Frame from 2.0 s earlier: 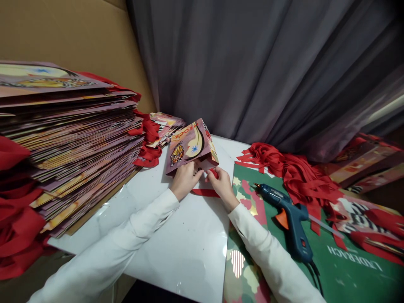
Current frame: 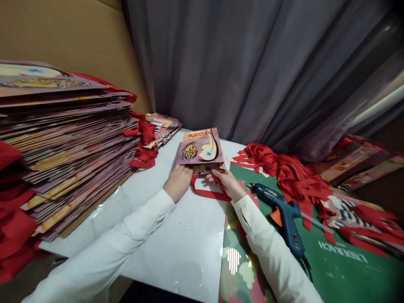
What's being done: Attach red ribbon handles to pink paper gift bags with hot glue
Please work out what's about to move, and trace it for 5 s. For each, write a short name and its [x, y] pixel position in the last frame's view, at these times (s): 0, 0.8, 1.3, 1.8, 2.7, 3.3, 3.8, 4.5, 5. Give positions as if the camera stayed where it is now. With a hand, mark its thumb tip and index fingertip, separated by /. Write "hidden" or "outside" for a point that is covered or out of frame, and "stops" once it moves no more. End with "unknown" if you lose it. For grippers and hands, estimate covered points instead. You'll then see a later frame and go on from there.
red ribbon handle: [208, 194] [213, 197] [204, 193] [207, 208] [208, 214] [208, 217] stops
blue hot glue gun: [284, 210] [284, 210] [284, 210] [284, 210] [284, 210] [284, 210] [284, 210] [284, 207] [267, 198]
left hand: [189, 174]/[192, 176] [192, 186]/[204, 183] [191, 186]/[201, 185] [190, 184]/[201, 183] [188, 186]/[201, 183] [188, 186]/[203, 183] [187, 187]/[204, 181] [187, 188]/[204, 183] [186, 190]/[203, 185]
right hand: [212, 169]/[211, 171] [222, 159]/[214, 156] [211, 179]/[210, 176] [208, 197]/[202, 187] [208, 185]/[201, 177] [228, 181]/[230, 187] [216, 192]/[214, 182] [279, 221]/[287, 221] [254, 214]/[255, 212]

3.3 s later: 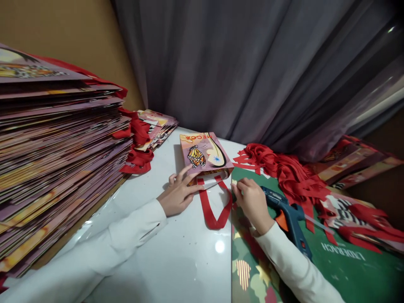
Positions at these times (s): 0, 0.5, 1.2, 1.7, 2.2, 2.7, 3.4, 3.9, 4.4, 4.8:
blue hot glue gun: [288, 212] [288, 212] [289, 211] [277, 205] [227, 187] [223, 185] [238, 182] [242, 182] [238, 181] [241, 183]
left hand: [189, 193]/[206, 189] [189, 193]/[207, 187] [189, 195]/[207, 189] [188, 197]/[206, 192] [188, 200]/[205, 196] [187, 200]/[203, 198] [187, 201]/[205, 197] [187, 208]/[205, 198] [188, 209]/[204, 199] [183, 209]/[204, 198]
right hand: [233, 186]/[235, 192] [220, 197]/[217, 186] [286, 226]/[292, 225] [264, 223]/[264, 219] [234, 201]/[231, 194] [232, 200]/[228, 193] [247, 197]/[248, 194] [254, 194]/[251, 194] [248, 197]/[247, 196] [241, 200]/[240, 195]

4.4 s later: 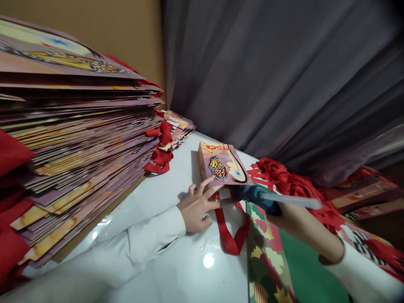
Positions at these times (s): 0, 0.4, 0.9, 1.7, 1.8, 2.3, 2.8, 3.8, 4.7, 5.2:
blue hot glue gun: [259, 196] [262, 198] [244, 192] [257, 194] [260, 194] [265, 193] [258, 192] [271, 209] [317, 246] [315, 248]
left hand: [206, 218]/[221, 209] [200, 216]/[222, 208] [200, 214]/[221, 206] [200, 215]/[221, 207] [201, 214]/[220, 207] [204, 215]/[219, 208] [211, 216]/[221, 207] [209, 217]/[223, 210] [217, 201]/[217, 205] [217, 200]/[217, 204]
right hand: [270, 215]/[269, 213] [261, 217]/[259, 211] [250, 209]/[248, 203] [260, 210]/[260, 205] [262, 209]/[263, 204] [271, 207]/[272, 203] [271, 207]/[271, 202] [270, 230]/[266, 212] [312, 253]/[302, 246] [292, 226]/[288, 222]

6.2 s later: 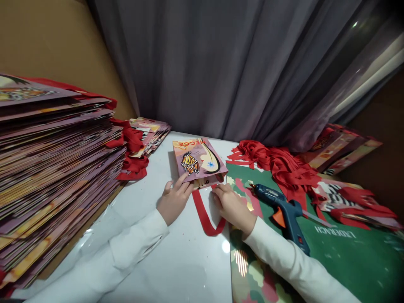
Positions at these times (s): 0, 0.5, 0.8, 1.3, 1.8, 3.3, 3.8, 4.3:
right hand: [218, 197]/[213, 198] [215, 199]/[210, 199] [211, 200]/[204, 196] [201, 199]/[193, 185] [217, 186]/[213, 185] [200, 174]/[195, 171] unknown

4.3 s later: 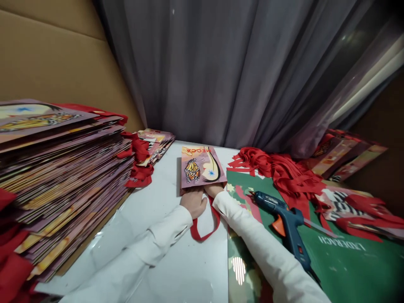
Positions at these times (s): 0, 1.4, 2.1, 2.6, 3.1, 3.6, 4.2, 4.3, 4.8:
left hand: [204, 197]/[203, 189] [195, 196]/[196, 193] unknown

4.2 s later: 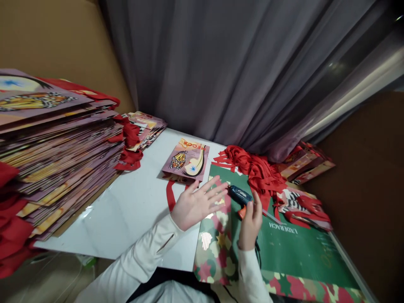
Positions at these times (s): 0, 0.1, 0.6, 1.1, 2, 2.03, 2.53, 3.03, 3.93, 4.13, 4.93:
red ribbon handle: [171, 200] [171, 200] [171, 200] [171, 200] [172, 206] [172, 205] [172, 200] [175, 186] [200, 169] [195, 169] [192, 167]
left hand: [203, 181]/[223, 181] [203, 183]/[223, 187] [180, 192]/[188, 189] [175, 185]/[179, 182] [172, 171]/[177, 171] [174, 171]/[178, 170] unknown
right hand: [244, 203]/[246, 191] [218, 216]/[224, 195] [203, 198]/[199, 189] [182, 185]/[184, 183] [196, 177]/[194, 172] [196, 176]/[194, 170] [195, 175]/[193, 177] [202, 171]/[197, 171] [188, 178]/[181, 179] [190, 182]/[191, 185] [220, 131]/[221, 132]

